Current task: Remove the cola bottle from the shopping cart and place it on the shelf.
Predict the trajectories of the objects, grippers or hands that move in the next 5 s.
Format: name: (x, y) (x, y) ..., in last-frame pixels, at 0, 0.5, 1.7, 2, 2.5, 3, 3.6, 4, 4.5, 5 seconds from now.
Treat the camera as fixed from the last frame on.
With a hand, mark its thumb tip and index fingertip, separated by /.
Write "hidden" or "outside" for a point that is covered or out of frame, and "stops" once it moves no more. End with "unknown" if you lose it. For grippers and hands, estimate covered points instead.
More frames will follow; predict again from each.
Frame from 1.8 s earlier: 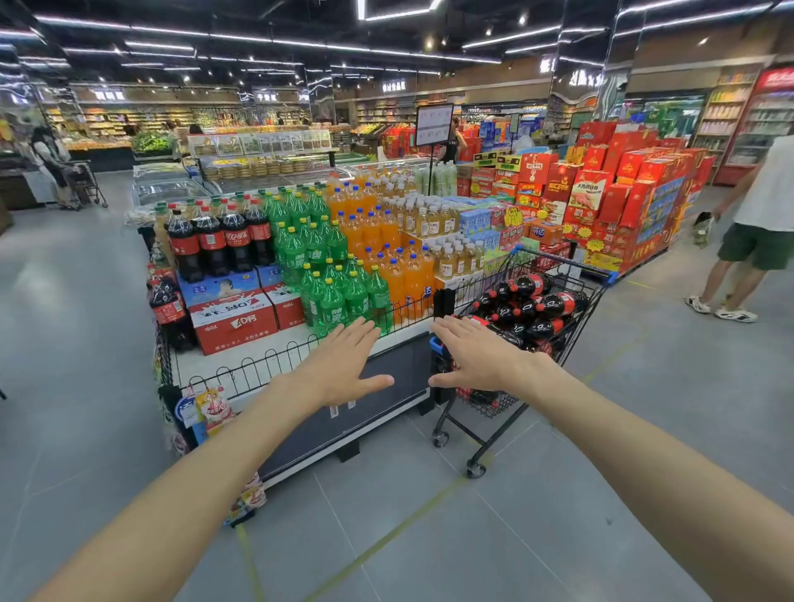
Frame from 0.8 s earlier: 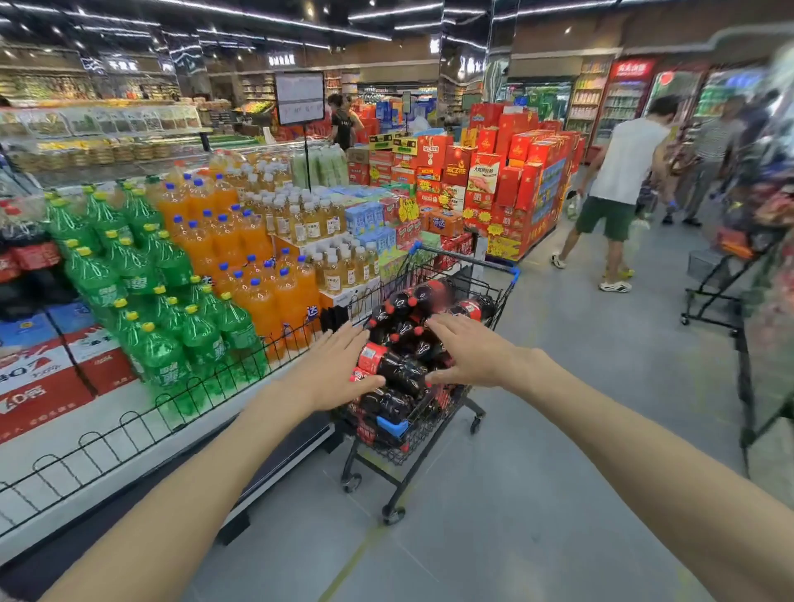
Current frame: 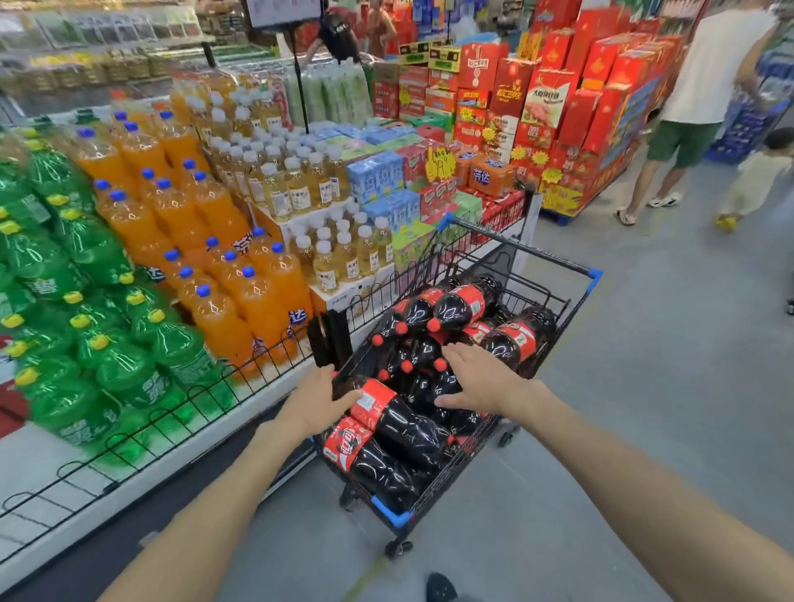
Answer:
large cola bottle with red label: (396, 420) (386, 416) (378, 398) (325, 360) (43, 398) outside outside outside outside outside
left hand: (368, 391)/(343, 370) (364, 379)/(355, 377) (373, 361)/(345, 356) (321, 332)/(284, 315) outside outside outside outside outside outside
right hand: (434, 396)/(444, 341) (399, 420)/(417, 375) (387, 423)/(406, 386) (339, 399)/(349, 358) (62, 461)/(84, 394) outside outside outside outside outside

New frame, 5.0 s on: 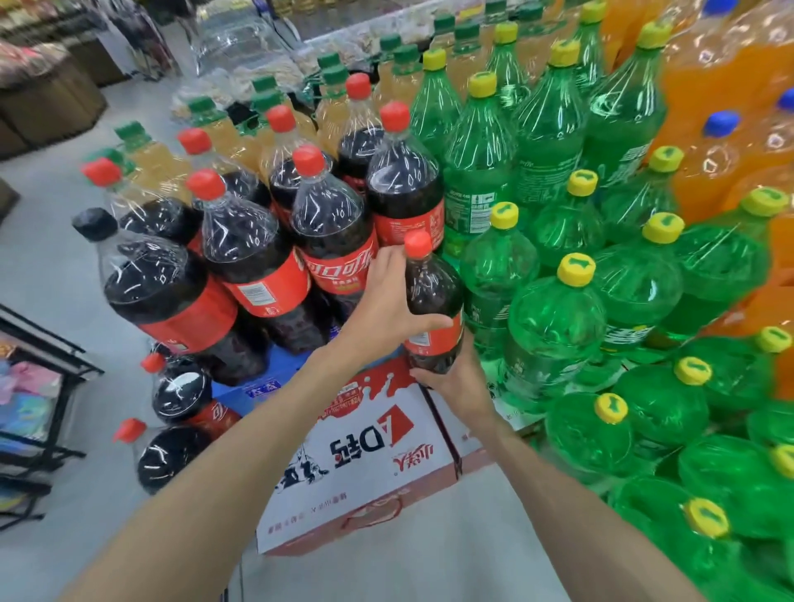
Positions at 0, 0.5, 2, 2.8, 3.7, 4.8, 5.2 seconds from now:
left hand: (454, 319)/(419, 257) (450, 327)/(395, 243) unknown
right hand: (411, 374)/(446, 322) (424, 406)/(446, 354) unknown

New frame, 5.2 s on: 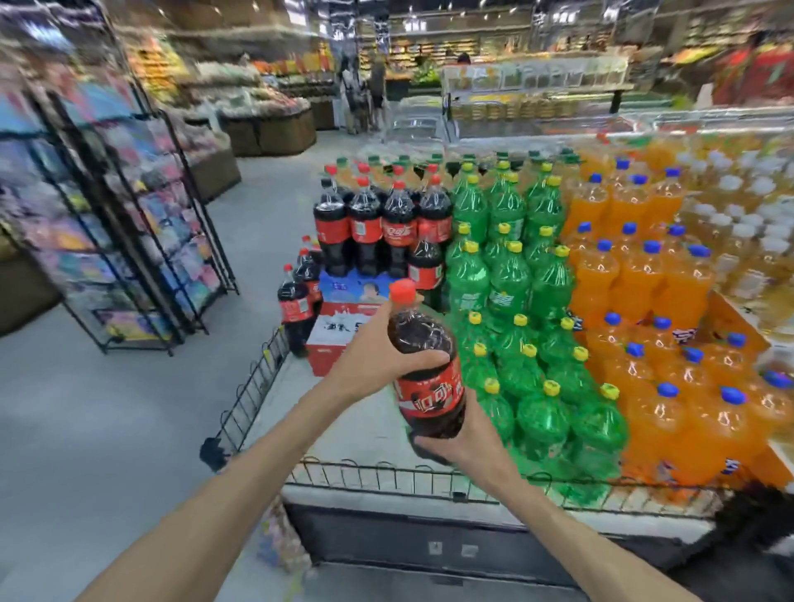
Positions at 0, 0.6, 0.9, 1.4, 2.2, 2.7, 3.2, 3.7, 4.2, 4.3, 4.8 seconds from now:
large cola bottle with red label: (426, 375) (371, 294) (371, 285) (381, 275) stops
left hand: (444, 358)/(421, 307) (378, 268)/(369, 239) (375, 259)/(372, 236) (381, 257)/(382, 237) (389, 259)/(386, 239) (390, 258)/(386, 239) (375, 270)/(365, 243) (387, 323)/(399, 300) (546, 403)/(573, 359) (601, 462)/(629, 415) outside
right hand: (418, 445)/(445, 396) (359, 338)/(384, 309) (359, 320)/(383, 298) (363, 306)/(387, 288) (373, 300)/(396, 283) (390, 294)/(396, 284) (379, 312)/(394, 301) (407, 337)/(419, 321) (594, 433)/(636, 396) (682, 506)/(741, 468) outside

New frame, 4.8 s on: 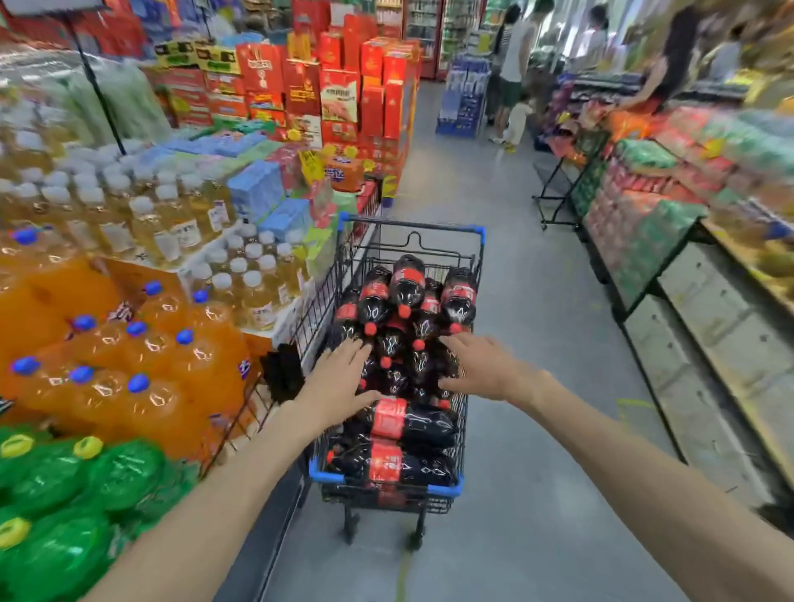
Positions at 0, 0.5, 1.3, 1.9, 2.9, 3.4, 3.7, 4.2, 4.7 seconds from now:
large cola bottle with red label: (399, 421) (395, 417) (390, 435) (381, 417) (202, 436) outside hidden hidden hidden
left hand: (383, 390)/(366, 340) (376, 414)/(349, 421) (381, 396)/(356, 429) (379, 378)/(341, 392) (216, 407)/(129, 419) unknown
right hand: (439, 379)/(442, 331) (430, 404)/(433, 370) (425, 439)/(419, 397) (408, 433)/(412, 397) (257, 474)/(240, 408) outside outside unknown

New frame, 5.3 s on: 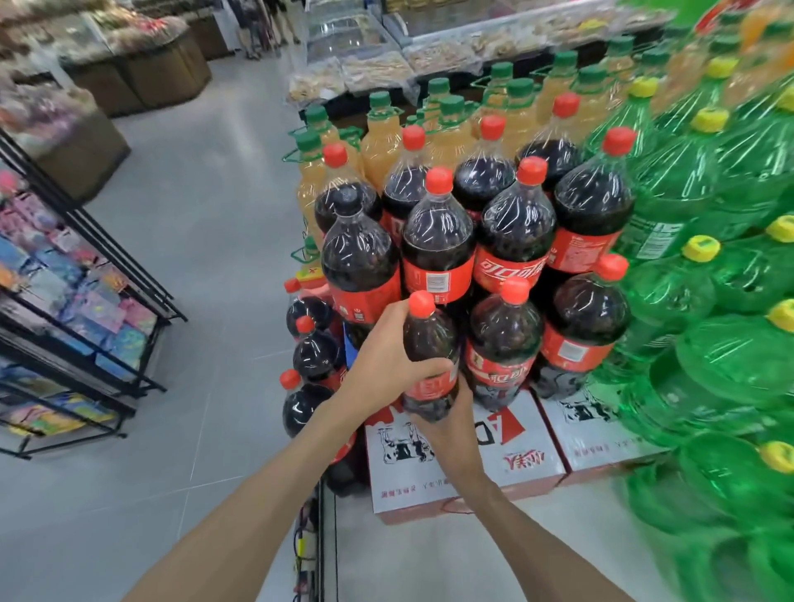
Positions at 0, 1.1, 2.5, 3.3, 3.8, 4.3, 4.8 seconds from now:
left hand: (452, 362)/(425, 305) (400, 422)/(387, 379) unknown
right hand: (406, 415)/(447, 368) (465, 455)/(475, 415) unknown

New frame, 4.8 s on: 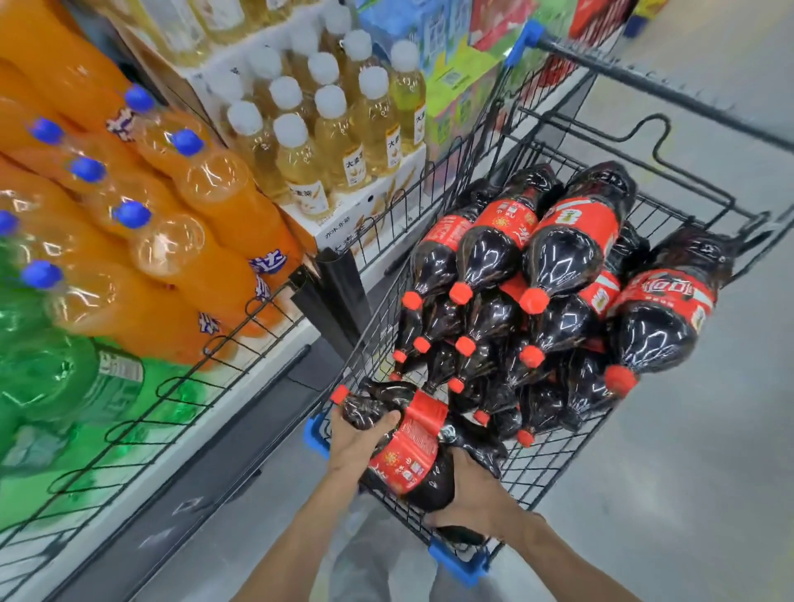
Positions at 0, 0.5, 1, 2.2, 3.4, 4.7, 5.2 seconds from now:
large cola bottle with red label: (399, 454) (269, 464) outside outside outside outside outside
left hand: (400, 415)/(353, 400) (232, 461)/(159, 426) unknown
right hand: (425, 522)/(441, 457) (340, 541)/(328, 438) outside outside outside outside outside

